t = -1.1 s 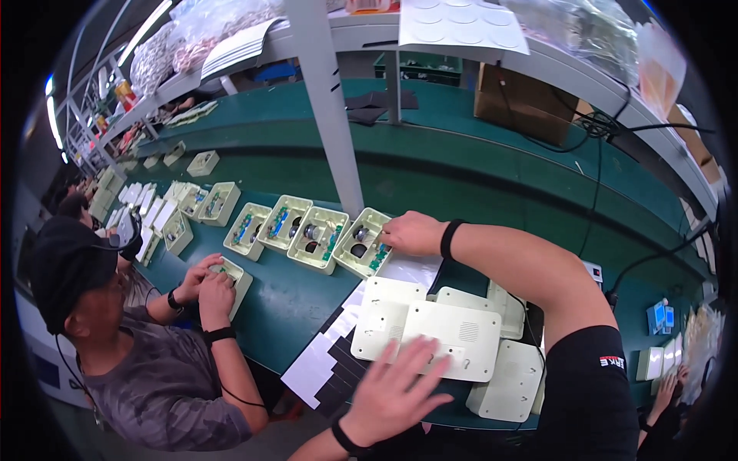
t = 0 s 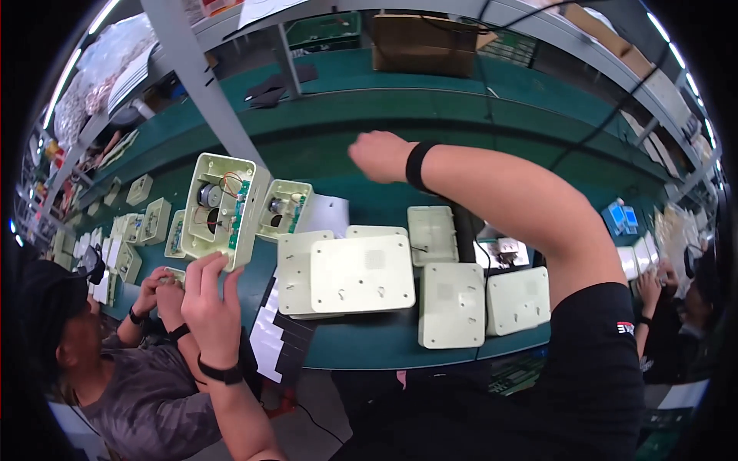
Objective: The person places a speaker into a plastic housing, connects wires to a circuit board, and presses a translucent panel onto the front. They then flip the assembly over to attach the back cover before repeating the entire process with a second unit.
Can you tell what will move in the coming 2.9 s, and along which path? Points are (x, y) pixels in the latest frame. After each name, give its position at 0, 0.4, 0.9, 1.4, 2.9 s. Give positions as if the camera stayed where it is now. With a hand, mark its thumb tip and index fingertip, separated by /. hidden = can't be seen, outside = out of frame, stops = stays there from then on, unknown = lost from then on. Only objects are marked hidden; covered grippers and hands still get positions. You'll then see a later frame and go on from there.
open cream housing with speaker and circuit board: (221, 211) (407, 330) (441, 340) (454, 300) (458, 313)
cream plastic front panels: (432, 235) (432, 235) (434, 241) (448, 143) (409, 178)
left hand: (232, 273)/(224, 261) (375, 406)/(384, 397) (424, 401)/(427, 388) (449, 371)/(444, 356) (380, 291)/(369, 277)
right hand: (374, 176)/(370, 171) (415, 253)/(407, 203) (416, 249)/(419, 215) (430, 136)/(447, 115) (408, 157)/(419, 166)

